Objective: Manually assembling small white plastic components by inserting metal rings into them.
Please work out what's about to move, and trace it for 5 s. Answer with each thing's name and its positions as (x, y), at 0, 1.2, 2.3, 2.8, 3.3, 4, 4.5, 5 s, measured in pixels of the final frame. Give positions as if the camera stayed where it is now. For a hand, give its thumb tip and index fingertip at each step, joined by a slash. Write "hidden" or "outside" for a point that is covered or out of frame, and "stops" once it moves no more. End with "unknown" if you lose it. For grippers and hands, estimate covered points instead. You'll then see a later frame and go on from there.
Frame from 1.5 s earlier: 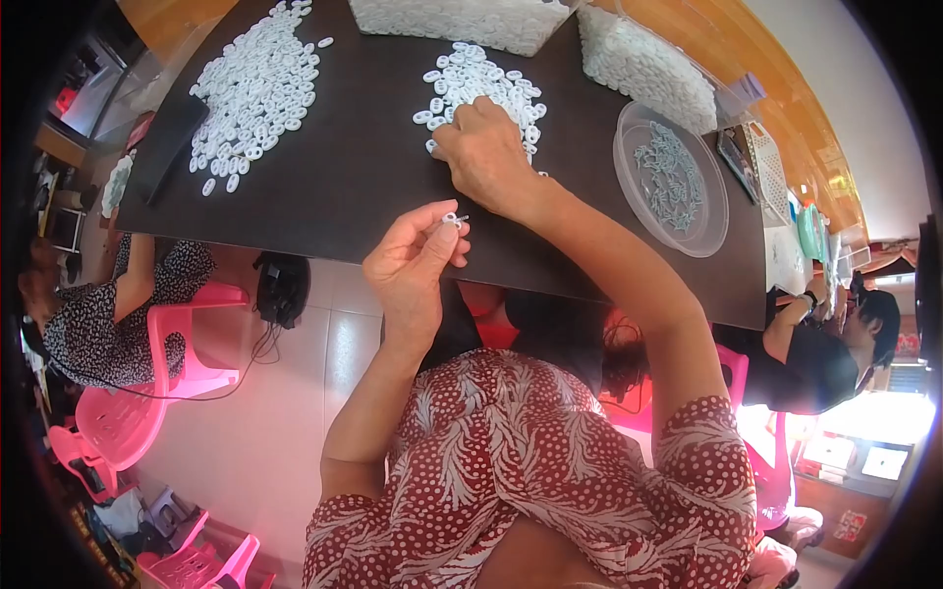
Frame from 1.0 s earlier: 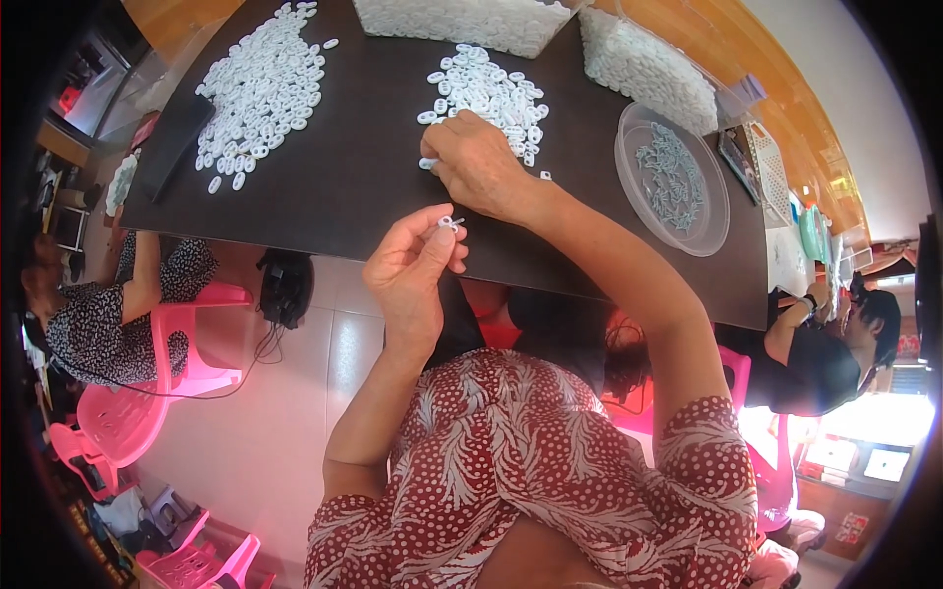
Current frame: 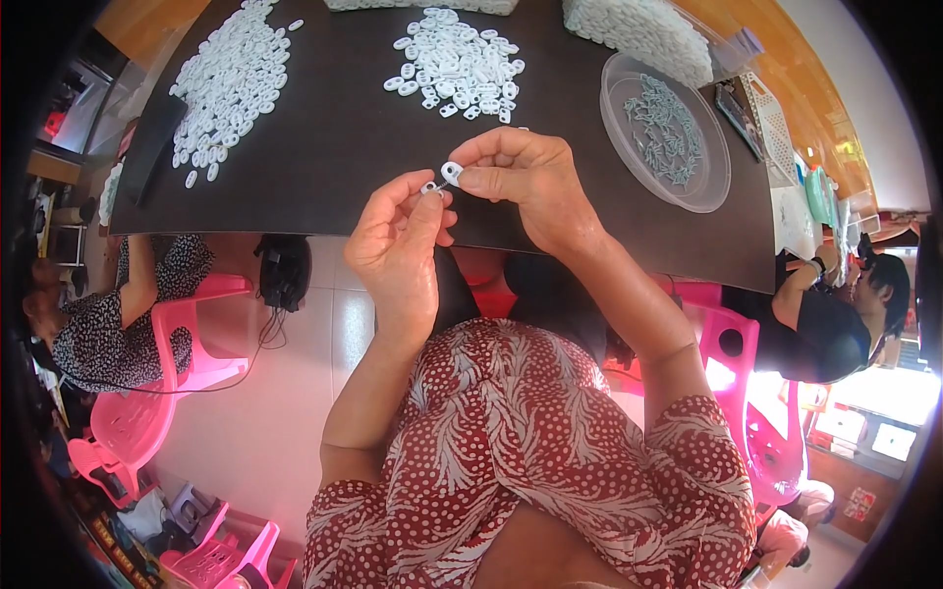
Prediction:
white plastic insert with metal spring: (432, 188) (440, 193) (450, 208) (455, 213) (456, 219) (449, 227) stops
white oval plastic shell: (452, 174) (447, 186) (449, 195) (454, 200) (453, 206) (445, 213) stops
left hand: (433, 194)/(429, 172) (440, 195)/(433, 167) (427, 195)/(432, 180) (438, 206)/(443, 185) (442, 216)/(443, 190) (428, 222)/(434, 199) stops
right hand: (466, 177)/(459, 161) (464, 195)/(457, 180) (464, 214)/(458, 183) (468, 221)/(463, 186) (463, 233)/(463, 199) (455, 238)/(458, 204) stops

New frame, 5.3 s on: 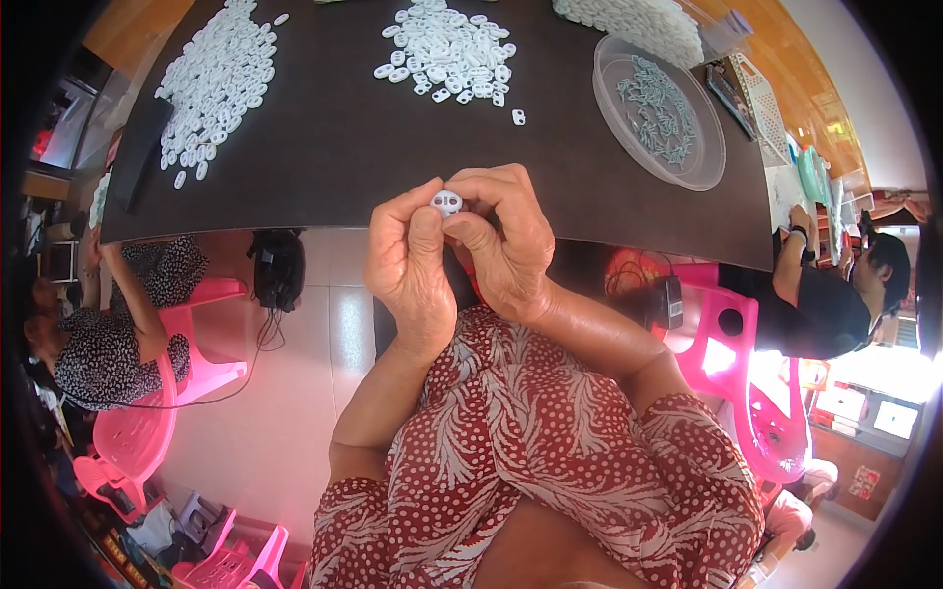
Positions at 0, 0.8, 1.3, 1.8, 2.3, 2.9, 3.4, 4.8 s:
white plastic insert with metal spring: (448, 211) (460, 217) (490, 234) (522, 255) (526, 247) hidden hidden hidden
white oval plastic shell: (446, 200) (460, 208) (486, 216) (521, 244) (527, 239) hidden hidden hidden
left hand: (428, 212)/(435, 191) (439, 218)/(446, 204) (462, 238)/(469, 209) (501, 264)/(498, 232) (505, 256)/(506, 233) (507, 131)/(511, 119) (517, 127)/(518, 112) (502, 141)/(510, 134)
right hand: (441, 221)/(456, 189) (453, 220)/(471, 195) (479, 248)/(497, 189) (515, 275)/(531, 217) (510, 255)/(539, 228) outside outside (613, 102)/(614, 97)

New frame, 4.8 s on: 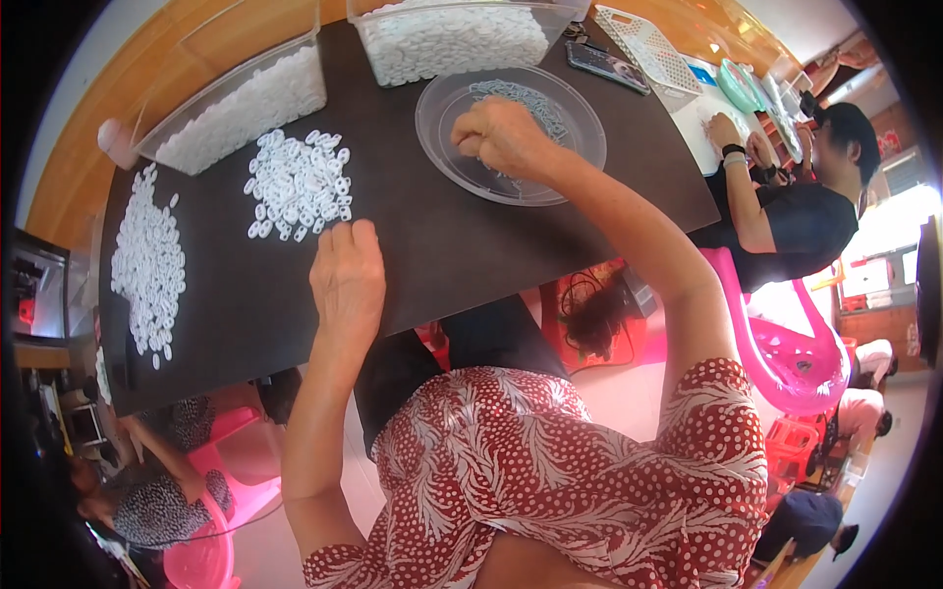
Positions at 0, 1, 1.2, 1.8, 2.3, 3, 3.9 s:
white two-hole plastic insert: hidden (391, 274) (387, 279) (397, 289) (405, 303) (402, 302) (377, 291)
left hand: (365, 247)/(367, 239) (378, 264)/(387, 265) (377, 274)/(385, 269) (388, 284)/(395, 278) (394, 295)/(401, 291) (394, 295)/(401, 290) (377, 295)/(374, 278)
right hand: (464, 146)/(463, 140) (443, 158)/(441, 152) (460, 149)/(459, 144) (477, 128)/(478, 126) (491, 157)/(492, 153) (489, 162)/(494, 161) (401, 281)/(391, 278)

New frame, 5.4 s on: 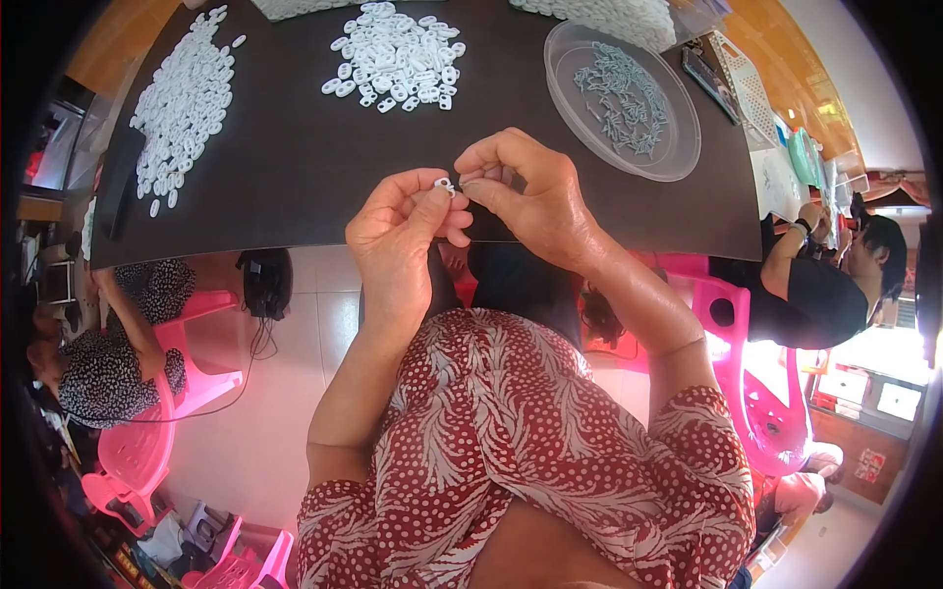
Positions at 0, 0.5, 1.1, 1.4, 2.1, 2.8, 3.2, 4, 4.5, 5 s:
white two-hole plastic insert: (443, 186) (443, 194) (443, 194) (440, 195) (413, 183) stops
small metal spring: (458, 186) (454, 195) (453, 196) (450, 197) (425, 179) (421, 177) (419, 176) (417, 169) (416, 174) hidden
white oval plastic shell: hidden hidden hidden hidden hidden hidden (430, 103) (423, 151) (419, 161) (413, 169)
left hand: (439, 187)/(445, 174) (442, 198)/(445, 182) (442, 197)/(446, 187) (437, 197)/(441, 187) (412, 187)/(414, 172) unknown
right hand: (472, 186)/(471, 169) (466, 195)/(464, 176) (461, 195)/(459, 178) (462, 197)/(462, 185) (458, 136)/(456, 130) (443, 112)/(439, 106) (438, 109)/(438, 96) (433, 148)/(424, 138) (431, 157)/(424, 150) (433, 168)/(426, 161)

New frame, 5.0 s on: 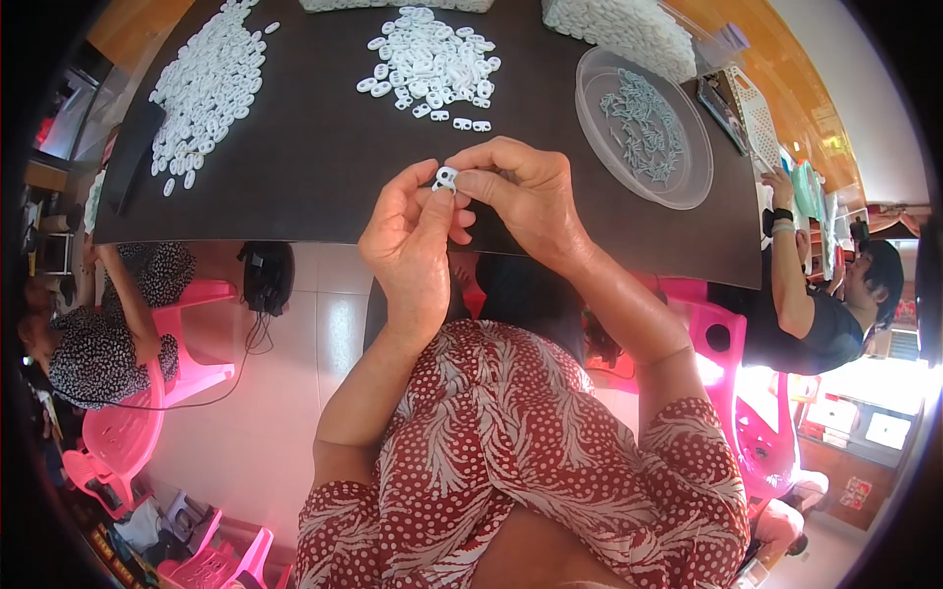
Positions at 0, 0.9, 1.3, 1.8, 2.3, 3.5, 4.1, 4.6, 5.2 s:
white two-hole plastic insert: (441, 187) (452, 196) (459, 203) (459, 211) (456, 218) (458, 228) hidden hidden hidden
white oval plastic shell: (446, 177) (451, 186) (458, 189) (458, 198) (453, 203) (458, 222) hidden hidden hidden
white two-hole plastic insert: (463, 124) (463, 124) (463, 124) (463, 124) (463, 124) (463, 124) hidden hidden (470, 177)
left hand: (442, 191)/(436, 165) (440, 194)/(443, 168) (441, 198)/(449, 175) (442, 212)/(443, 184) (437, 219)/(438, 190) (446, 237)/(447, 217) (443, 134)/(460, 119) (441, 124)/(450, 118) (464, 185)/(471, 166)
right hand: (466, 178)/(459, 170) (468, 209)/(459, 176) (469, 211)/(463, 179) (467, 222)/(465, 190) (459, 232)/(460, 195) (459, 225)/(468, 202) (663, 16)/(666, 8) outside (606, 109)/(601, 106)

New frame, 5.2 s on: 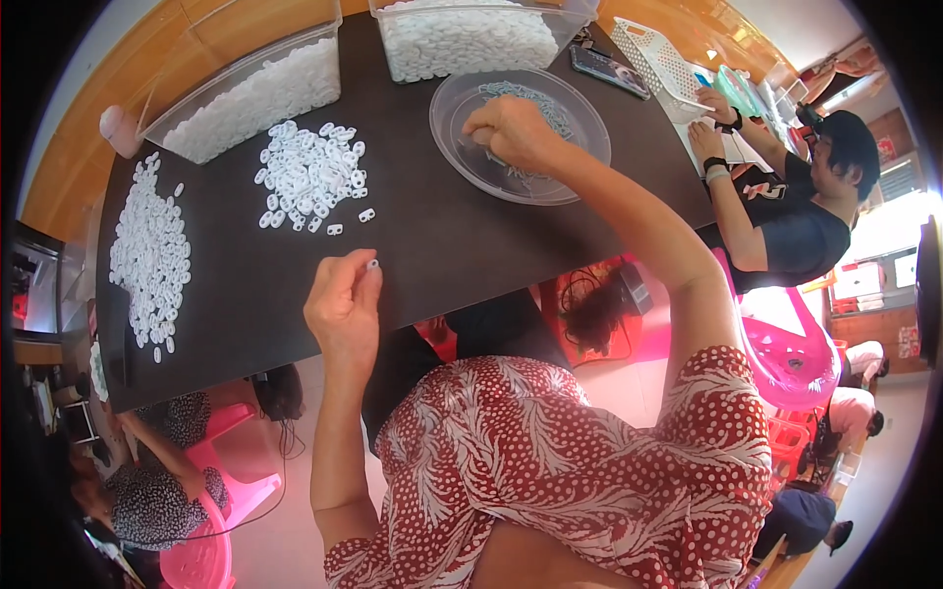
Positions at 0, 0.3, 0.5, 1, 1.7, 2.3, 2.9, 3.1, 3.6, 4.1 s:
white two-hole plastic insert: (373, 265) (374, 264) (372, 264) (361, 271) (373, 283) (368, 289) (376, 292) (364, 287) (360, 287) (348, 276)
small metal spring: hidden hidden hidden hidden (389, 275) (383, 282) (385, 284) (375, 281) (372, 284) (361, 268)
left hand: (372, 272)/(370, 255) (377, 273)/(372, 257) (375, 268)/(371, 255) (368, 270)/(364, 263) (378, 283)/(377, 272) (374, 288)/(374, 279) (377, 291)/(374, 287) (370, 288)/(369, 281) (366, 287)/(367, 278) (352, 276)/(354, 267)
right hand: (480, 133)/(475, 132) (471, 136)/(473, 137) (468, 134)/(473, 135) (474, 134)/(478, 132) (398, 274)/(394, 261) (393, 281)/(391, 269) (388, 286)/(387, 274) (382, 280)/(378, 269) (378, 278)/(378, 273) (381, 186)/(374, 177)

